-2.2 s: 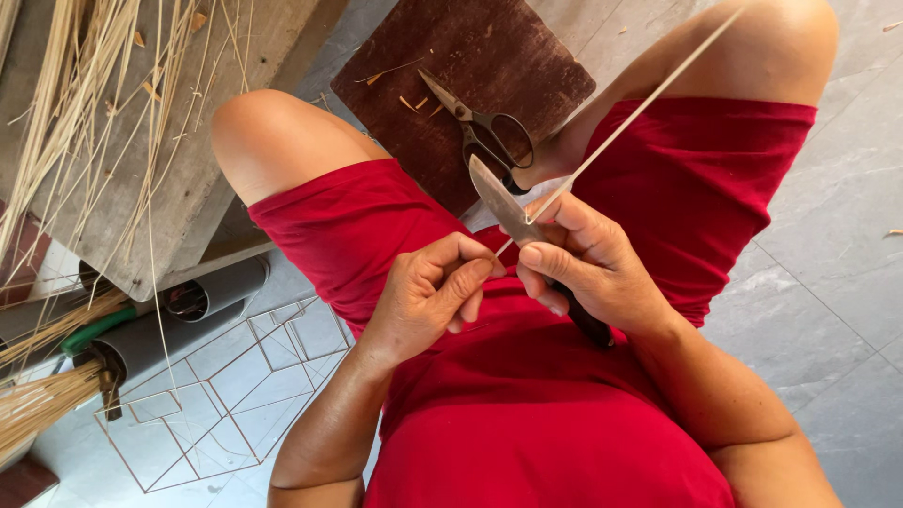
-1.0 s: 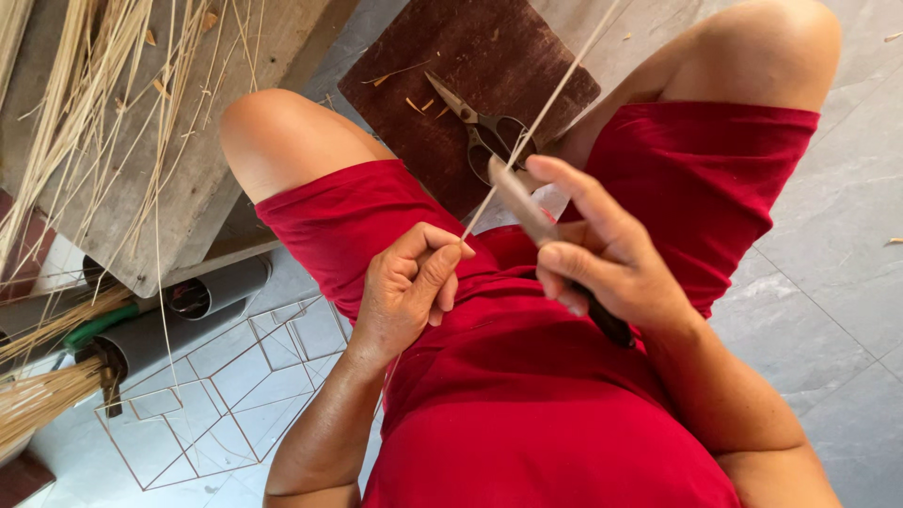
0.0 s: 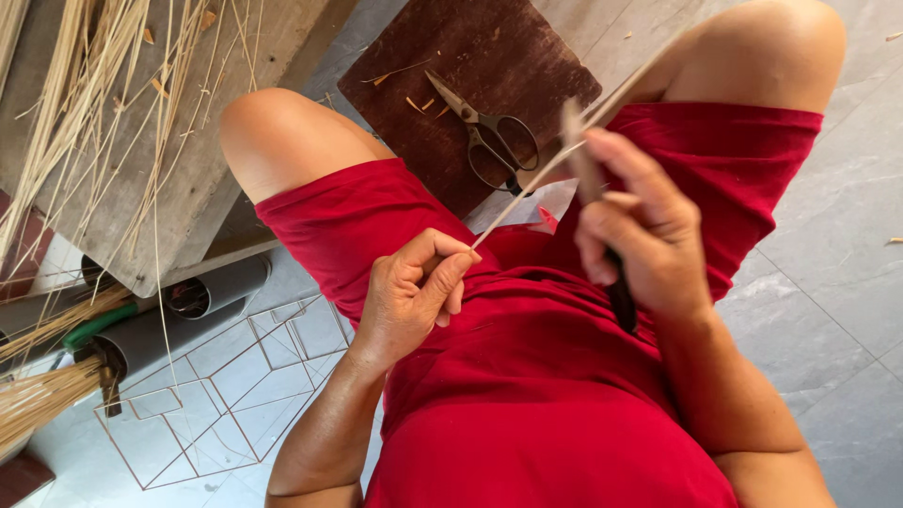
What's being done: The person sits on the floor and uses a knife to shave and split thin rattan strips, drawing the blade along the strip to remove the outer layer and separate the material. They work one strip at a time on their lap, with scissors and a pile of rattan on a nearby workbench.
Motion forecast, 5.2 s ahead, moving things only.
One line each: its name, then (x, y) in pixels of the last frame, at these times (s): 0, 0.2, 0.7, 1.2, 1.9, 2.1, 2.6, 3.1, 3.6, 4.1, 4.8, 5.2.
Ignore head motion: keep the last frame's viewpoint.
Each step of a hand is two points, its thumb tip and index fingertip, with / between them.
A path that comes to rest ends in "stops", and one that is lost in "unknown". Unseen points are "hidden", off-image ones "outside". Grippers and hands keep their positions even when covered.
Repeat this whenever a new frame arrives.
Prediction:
knife with black handle: (597, 214) (755, 179) (625, 221) (533, 276) (545, 249) (546, 251) (567, 227) (533, 268) (549, 242) (604, 213) (521, 287) (527, 282)
thin rattan strip: (553, 164) (526, 169) (512, 156) (546, 174) (568, 171) (562, 173) (573, 169) (543, 166) (556, 166) (486, 152) (521, 162) (507, 162)
left hand: (463, 257)/(470, 265) (447, 258)/(457, 269) (459, 247)/(476, 258) (482, 257)/(499, 249) (481, 273)/(484, 276) (478, 272)/(483, 277) (475, 276)/(478, 272) (474, 255)/(481, 255) (469, 273)/(474, 277) (436, 250)/(444, 254) (460, 251)/(473, 242) (452, 245)/(471, 243)
right hand: (595, 216)/(601, 140) (771, 149)/(812, 82) (615, 220)/(598, 195) (515, 265)/(487, 232) (533, 239)/(525, 220) (532, 235)/(523, 221) (549, 216)/(540, 210) (516, 257)/(493, 224) (540, 222)/(527, 200) (587, 202)/(578, 147) (494, 282)/(464, 217) (498, 280)/(470, 212)

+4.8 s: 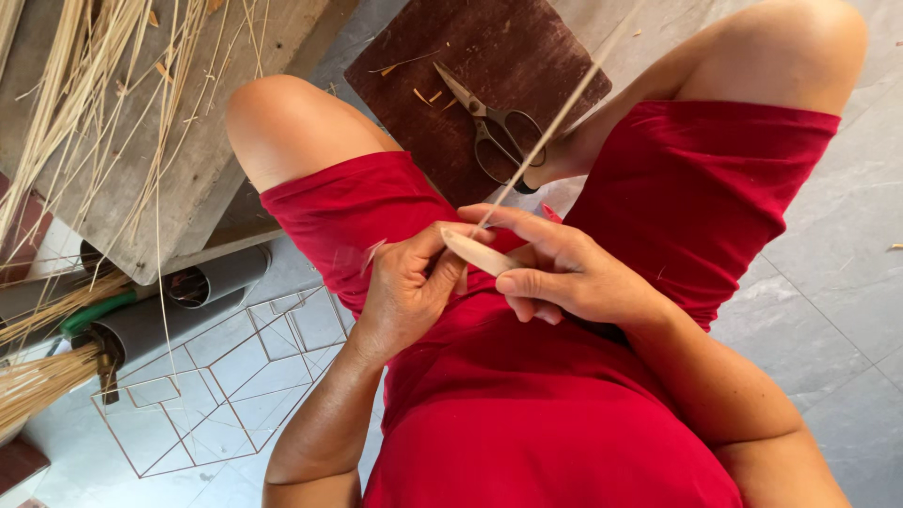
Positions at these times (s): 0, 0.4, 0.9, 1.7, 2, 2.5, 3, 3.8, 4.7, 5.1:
knife with black handle: (528, 282) (534, 278) (529, 272) (533, 262) (564, 238) (538, 257) (582, 227) (597, 207) (579, 224) (658, 180)
thin rattan strip: (532, 155) (517, 156) (541, 161) (542, 162) (569, 169) (565, 168) (593, 161) (605, 151) (573, 176) (570, 195)
left hand: (468, 245)/(480, 235) (459, 238)/(478, 236) (473, 244)/(485, 235) (491, 253)/(493, 250) (490, 270)/(499, 266) (487, 249)/(494, 241) (492, 258)/(494, 257) (509, 254)/(508, 253) (492, 256)/(492, 254) (469, 269)/(469, 274)
right hand: (501, 276)/(472, 211) (505, 275)/(478, 205) (502, 261)/(471, 215) (513, 245)/(507, 233) (547, 217)/(546, 204) (521, 242)/(516, 221) (567, 198)/(569, 188) (582, 180)/(581, 172) (564, 196)/(563, 188) (664, 138)/(658, 138)

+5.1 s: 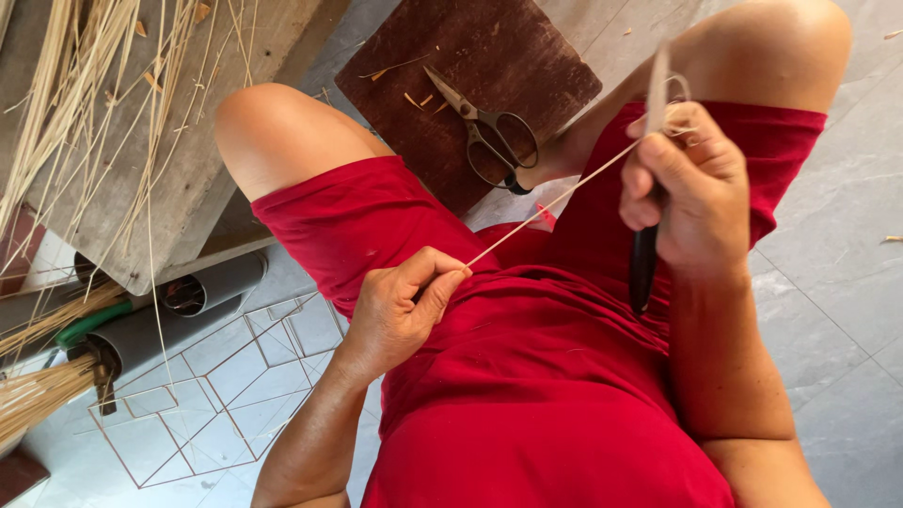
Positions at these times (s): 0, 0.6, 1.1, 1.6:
knife with black handle: (649, 181) (568, 239) (614, 203) (589, 234)
thin rattan strip: (562, 198) (534, 146) (553, 157) (549, 143)
left hand: (462, 273)/(463, 278) (464, 236)/(469, 241) (464, 243)/(474, 242) (465, 232)/(468, 231)
right hand: (654, 138)/(647, 138) (546, 224)/(526, 167) (600, 176)/(593, 115) (571, 224)/(581, 128)

